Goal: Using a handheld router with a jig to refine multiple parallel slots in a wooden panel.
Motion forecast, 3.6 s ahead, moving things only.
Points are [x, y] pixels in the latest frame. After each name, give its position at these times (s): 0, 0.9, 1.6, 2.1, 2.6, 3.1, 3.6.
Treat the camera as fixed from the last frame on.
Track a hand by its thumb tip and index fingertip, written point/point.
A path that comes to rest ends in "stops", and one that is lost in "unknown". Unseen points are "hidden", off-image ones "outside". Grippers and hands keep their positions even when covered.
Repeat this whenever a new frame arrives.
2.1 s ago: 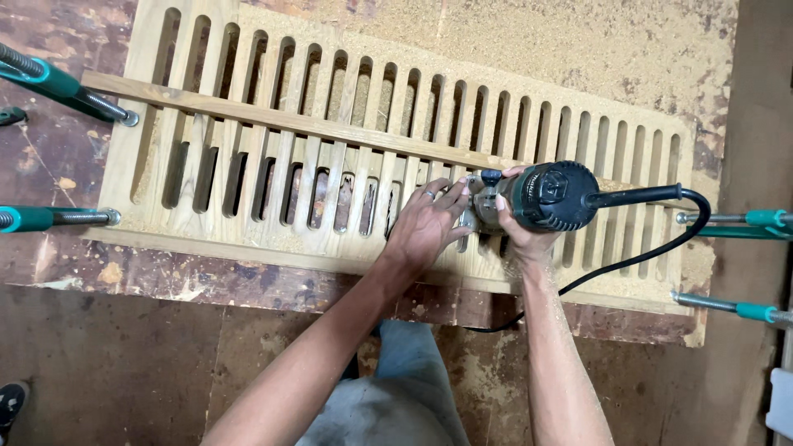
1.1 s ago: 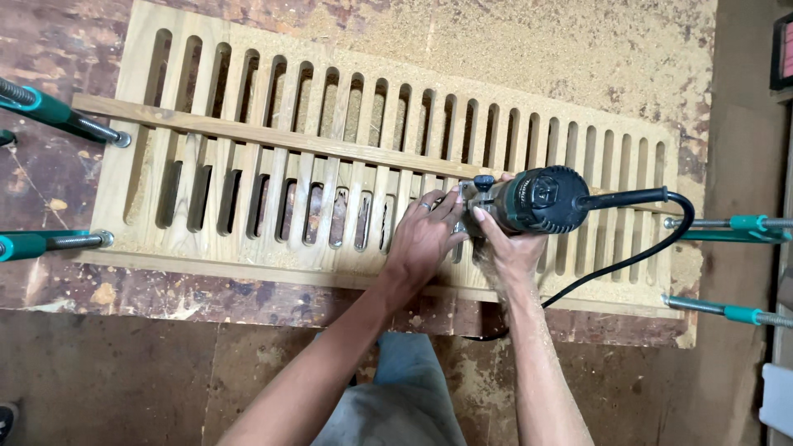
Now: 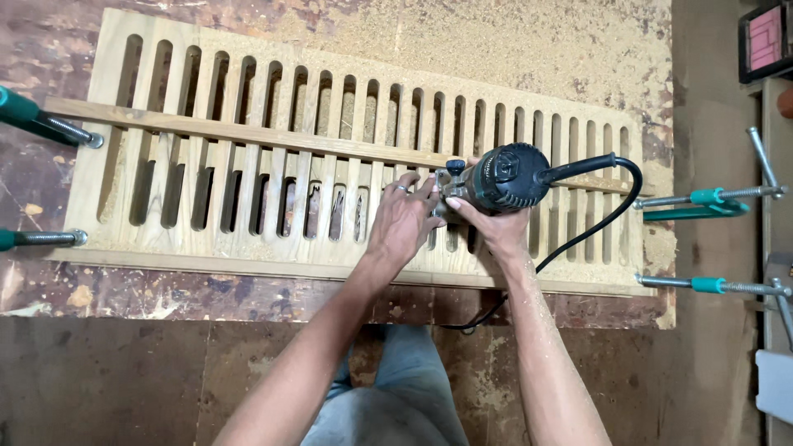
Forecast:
teal and black corded trim router: [496, 182] [485, 191] [489, 220] [487, 197] [482, 215] [485, 216] [486, 248]
left hand: [444, 223]/[439, 197] [448, 299]/[439, 208] [450, 296]/[435, 231] [482, 313]/[477, 277] [390, 305]/[379, 271] [490, 316]/[485, 296] [428, 307]/[414, 220]
right hand: [443, 200]/[475, 164] [440, 221]/[492, 184] [446, 237]/[481, 205] [436, 217]/[483, 183] [438, 239]/[477, 210] [454, 247]/[482, 210] [436, 254]/[458, 222]

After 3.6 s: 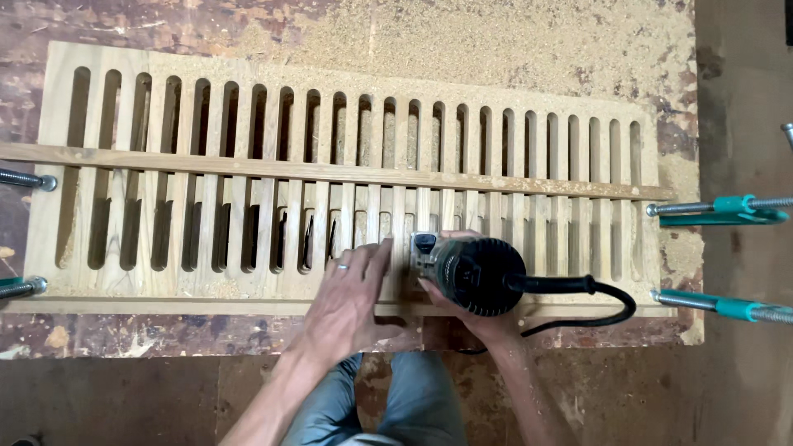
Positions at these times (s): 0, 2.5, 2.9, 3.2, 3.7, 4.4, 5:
teal and black corded trim router: [468, 271] hidden [442, 242] [453, 238] [462, 222] [459, 197] [465, 213]

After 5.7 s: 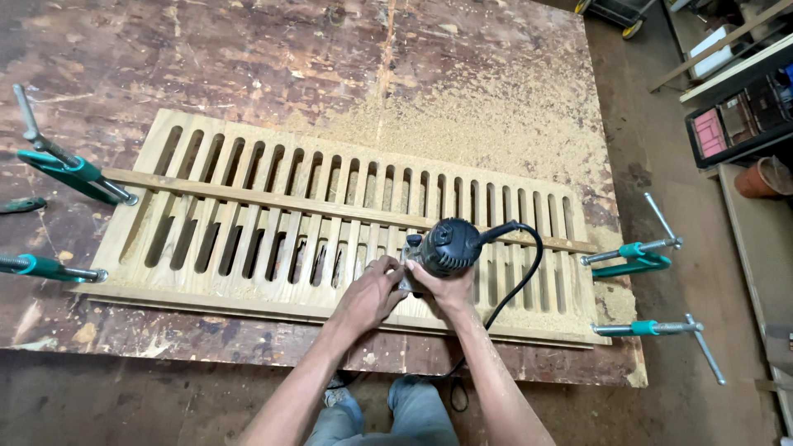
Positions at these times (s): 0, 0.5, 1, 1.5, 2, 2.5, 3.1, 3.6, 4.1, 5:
teal and black corded trim router: [444, 250] [441, 228] [440, 216] [435, 212] [450, 217] [456, 219] [460, 234] [462, 261] [458, 270] [465, 264]
left hand: [405, 300]/[406, 278] [401, 282]/[404, 267] [405, 277]/[405, 265] [411, 271]/[410, 263] [429, 279]/[425, 276] [431, 282]/[428, 277] [426, 295]/[424, 276] [424, 305]/[422, 281] [423, 305]/[418, 280] [424, 296]/[419, 273]
right hand: [397, 265]/[441, 239] [405, 243]/[435, 226] [408, 230]/[427, 216] [411, 218]/[427, 209] [423, 224]/[440, 216] [428, 226]/[444, 215] [428, 252]/[450, 232] [424, 277]/[447, 251] [421, 295]/[457, 265] [417, 283]/[445, 256]

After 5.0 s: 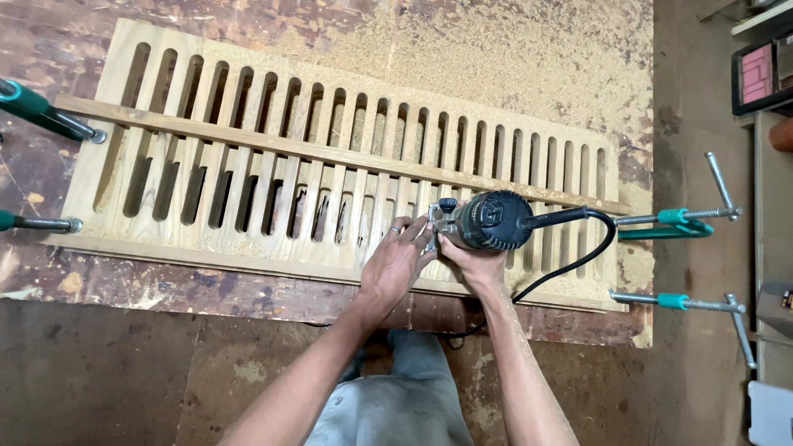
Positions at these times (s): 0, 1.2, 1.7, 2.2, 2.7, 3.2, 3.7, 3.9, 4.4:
teal and black corded trim router: [486, 223] [489, 203] [487, 200] [491, 200] [487, 203] [487, 232] [487, 214] [486, 206] [484, 233]
left hand: [437, 256]/[433, 230] [437, 235]/[435, 213] [437, 235]/[435, 212] [441, 243]/[440, 216] [420, 251]/[436, 225] [410, 275]/[432, 250] [470, 315]/[473, 291] [429, 303]/[428, 283] [464, 328]/[465, 295]
right hand: [431, 241]/[462, 212] [437, 219]/[472, 196] [432, 214]/[461, 188] [443, 217]/[478, 192] [442, 225]/[476, 201] [438, 253]/[474, 224] [440, 238]/[477, 209] [437, 232]/[471, 205] [437, 260]/[482, 229]

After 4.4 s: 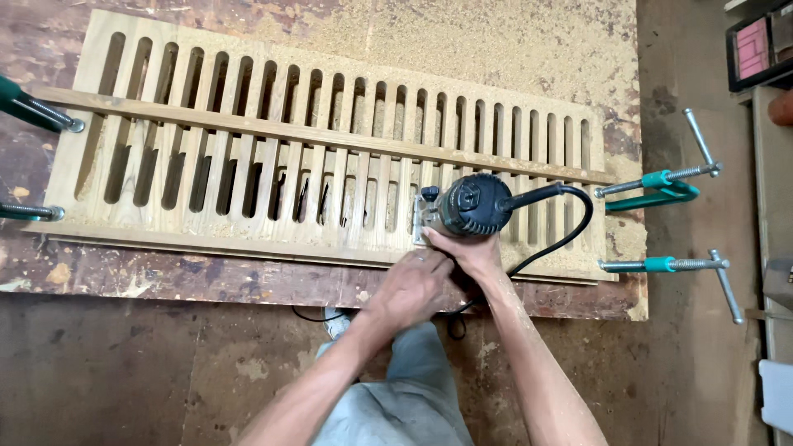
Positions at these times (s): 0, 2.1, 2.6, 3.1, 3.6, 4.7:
teal and black corded trim router: [466, 208] [463, 234] [467, 212] [466, 225] [466, 229] [466, 186]
left hand: [448, 302]/[448, 269] [383, 269]/[390, 259] [464, 292]/[467, 268] [361, 269]/[353, 250] [353, 265]/[356, 250] [330, 269]/[357, 255]
right hand: [421, 237]/[465, 206] [424, 245]/[438, 230] [425, 225]/[438, 216] [423, 236]/[446, 200] [423, 239]/[444, 209] [425, 208]/[441, 190]

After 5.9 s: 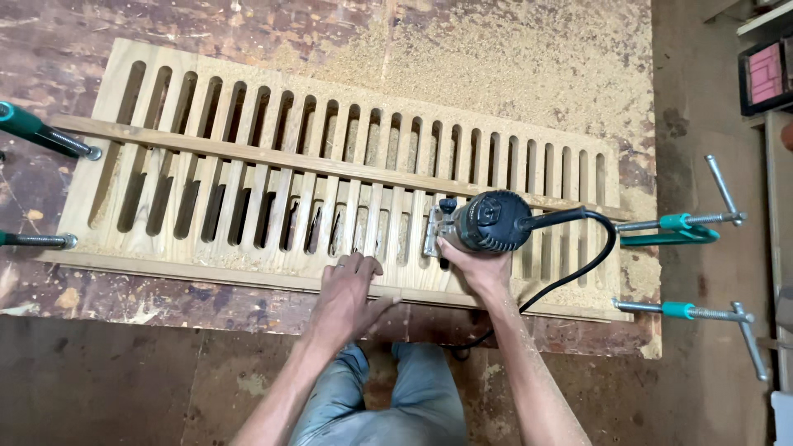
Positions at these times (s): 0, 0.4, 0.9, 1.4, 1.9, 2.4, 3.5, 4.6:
teal and black corded trim router: [484, 224] [481, 247] [481, 239] [485, 207] [483, 183] [483, 171] [498, 185] [495, 246]
left hand: [392, 306]/[380, 280] [429, 284]/[433, 239] [432, 280]/[434, 236] [439, 268]/[437, 219] [436, 249]/[432, 214] [439, 241]/[433, 212] [466, 256]/[453, 227] [450, 285]/[454, 241]
right hand: [434, 249]/[477, 224] [428, 268]/[464, 237] [434, 254]/[461, 224] [440, 228]/[470, 200] [438, 204]/[467, 182] [440, 188]/[463, 172] [468, 200]/[483, 182] [439, 258]/[475, 229]

